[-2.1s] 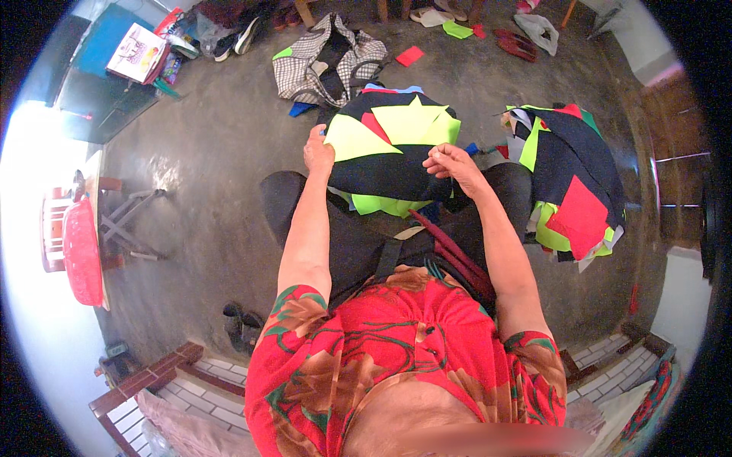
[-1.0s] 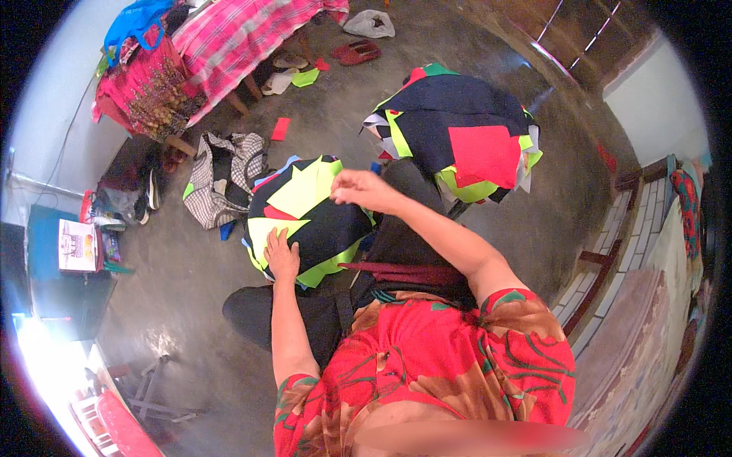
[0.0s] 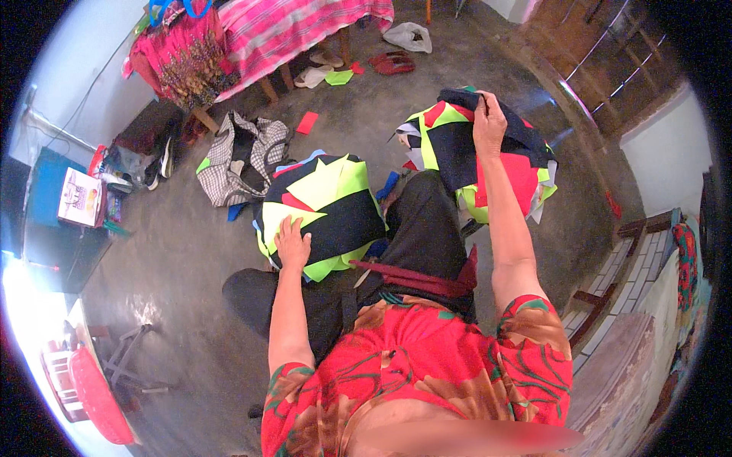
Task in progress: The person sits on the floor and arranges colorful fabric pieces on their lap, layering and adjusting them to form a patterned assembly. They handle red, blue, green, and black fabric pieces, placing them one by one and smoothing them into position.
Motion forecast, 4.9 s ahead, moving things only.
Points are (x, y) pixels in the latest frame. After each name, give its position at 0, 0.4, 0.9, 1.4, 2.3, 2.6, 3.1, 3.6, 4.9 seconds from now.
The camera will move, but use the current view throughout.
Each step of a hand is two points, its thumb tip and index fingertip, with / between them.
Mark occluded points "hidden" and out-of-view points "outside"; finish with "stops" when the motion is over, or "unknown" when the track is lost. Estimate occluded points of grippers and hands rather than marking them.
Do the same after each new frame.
navy fabric strip: (503, 120) (382, 189) (370, 228) (345, 216) (333, 115) (320, 163) (310, 179) (304, 181) (304, 181)
left hand: (308, 237)/(299, 219) (306, 231)/(294, 216) (358, 216)/(352, 204) (324, 197)/(327, 194) (303, 96)/(313, 102) (272, 153)/(276, 156) (250, 184)/(247, 185) (292, 215)/(286, 203) (313, 239)/(302, 220)
right hand: (477, 100)/(476, 94) (377, 178)/(376, 172) (358, 207)/(357, 201) (358, 214)/(358, 203) (375, 178)/(377, 164) (372, 181)/(372, 168) (369, 189)/(368, 182) (366, 196)/(365, 190) (474, 174)/(502, 156)

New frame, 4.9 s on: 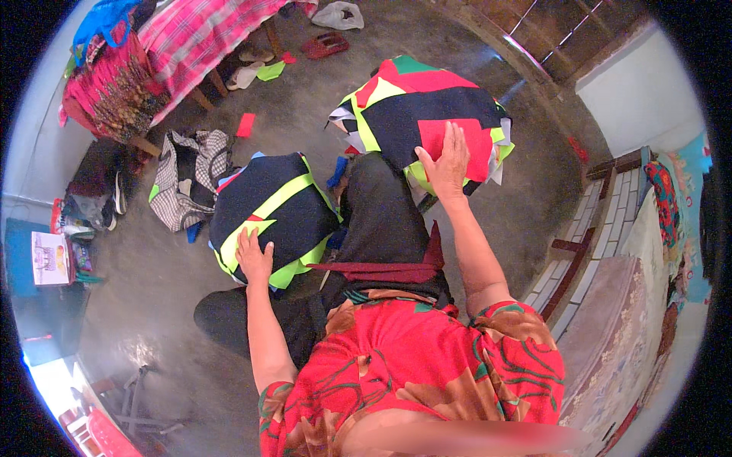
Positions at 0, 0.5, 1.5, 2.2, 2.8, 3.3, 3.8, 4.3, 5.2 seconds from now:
red rectangular fabric piece: (463, 146) (461, 144) (283, 183) (288, 194) stops
large navy fabric piece: (417, 114) (417, 114) (417, 114) (417, 114) (417, 114) (424, 117) (420, 105) (420, 114) (397, 130)
left hand: (270, 246)/(255, 229) (270, 246)/(255, 228) (276, 240)/(259, 225) (271, 245)/(255, 228) (271, 245)/(256, 228) (272, 245)/(255, 227) (273, 243)/(257, 227) (272, 244)/(256, 227) (272, 231)/(265, 223)
right hand: (420, 147)/(447, 123) (428, 143)/(436, 127) (302, 163)/(288, 163) (348, 167)/(344, 144) (425, 161)/(419, 133) (432, 139)/(426, 129) (433, 109)/(430, 100) (421, 139)/(414, 130) (343, 176)/(341, 171)

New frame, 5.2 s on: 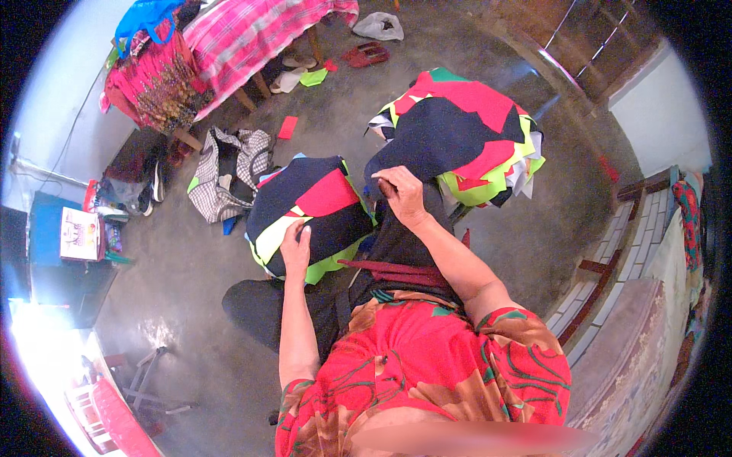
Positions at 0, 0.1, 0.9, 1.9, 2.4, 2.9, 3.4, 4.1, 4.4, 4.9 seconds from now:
large navy fabric piece: (432, 139) (429, 139) (413, 152) (284, 229) (280, 232) (290, 216) stops
red triangular fabric piece: (478, 99) (478, 99) (478, 99) (478, 99) (478, 99) (478, 99) (478, 99) (470, 93) (419, 106) (361, 208)
left hand: (308, 228)/(303, 220) (314, 222)/(313, 215) (367, 185)/(374, 181) (256, 240)/(250, 233) (253, 251)/(241, 242) (277, 249)/(269, 234) (288, 251)/(277, 230) stops
right hand: (380, 179)/(379, 174) (379, 182)/(378, 178) (380, 183)/(376, 178) (372, 189)/(368, 185) (371, 188)/(368, 183) (366, 192)/(365, 188) (396, 163)/(396, 156) (480, 105)/(484, 103) (441, 106)/(436, 105) (349, 178)/(348, 183)

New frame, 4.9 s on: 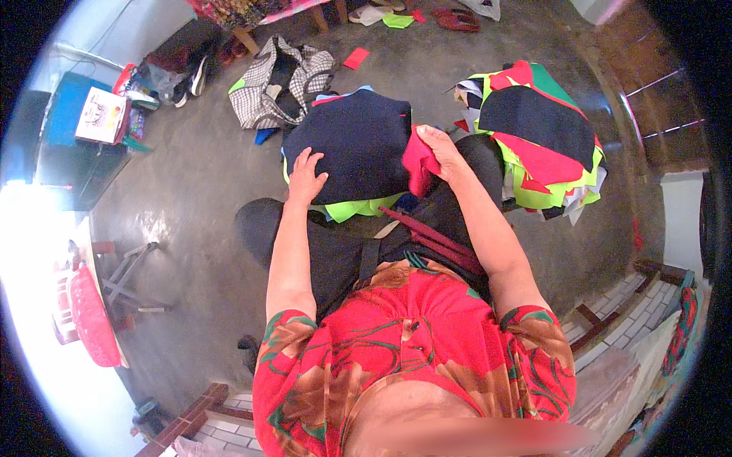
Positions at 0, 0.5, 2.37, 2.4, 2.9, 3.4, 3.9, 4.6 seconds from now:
red triangular fabric piece: (419, 162) (405, 177) (365, 172) (365, 172) (363, 173) (373, 172) stops
left hand: (324, 175)/(319, 154) (396, 169)/(391, 141) (335, 201)/(325, 187) (334, 201)/(323, 187) (326, 201)/(311, 191) (354, 192)/(350, 171) (357, 193)/(352, 172) unknown
right hand: (418, 128)/(414, 133) (405, 146)/(392, 150) (441, 118)/(435, 115) (441, 118)/(435, 115) (439, 118)/(432, 117) (430, 120)/(422, 120) (488, 128)/(501, 101) (501, 124)/(502, 111)

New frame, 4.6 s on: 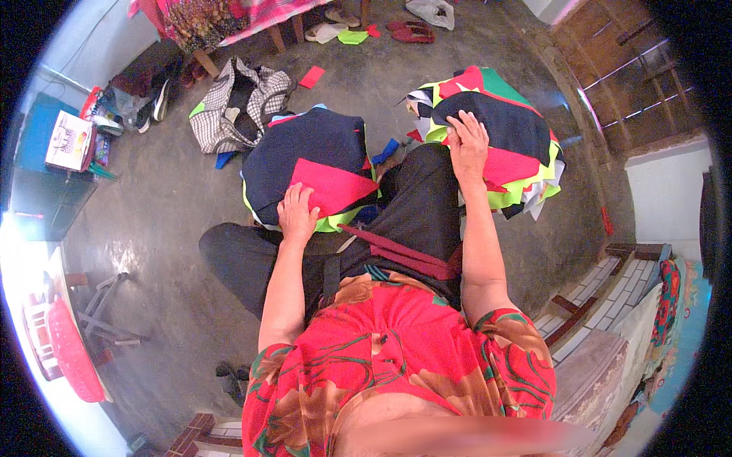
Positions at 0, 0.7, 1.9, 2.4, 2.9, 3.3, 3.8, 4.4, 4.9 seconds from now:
long navy fabric strip: (498, 123) (507, 123) (455, 143) (450, 146) (422, 144) (324, 137) (318, 120) (283, 140) (282, 150)
right hand: (453, 131)/(453, 118) (472, 126)/(472, 118) (394, 147)/(396, 140) (385, 152)/(388, 148) (364, 177)/(365, 171) stops

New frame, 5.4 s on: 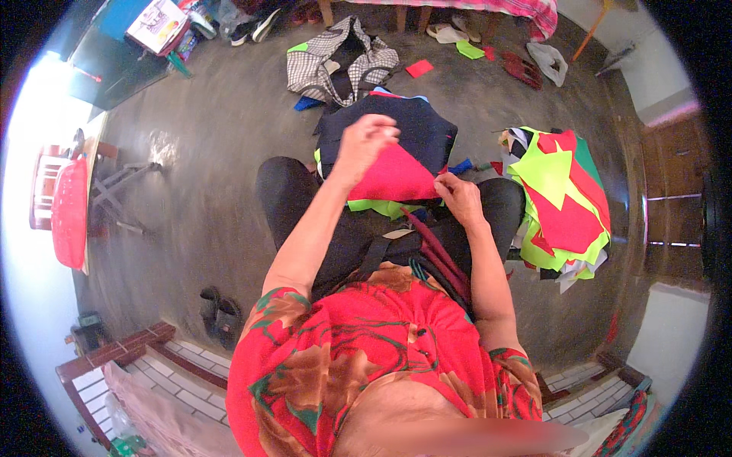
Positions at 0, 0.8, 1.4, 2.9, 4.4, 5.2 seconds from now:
left hand: (391, 134)/(392, 125) outside (501, 442)/(514, 430) (505, 430)/(517, 415) (501, 436)/(508, 414) (499, 451)/(512, 422)
right hand: (439, 185)/(441, 181) (438, 193)/(440, 187) (438, 196)/(439, 188) stops

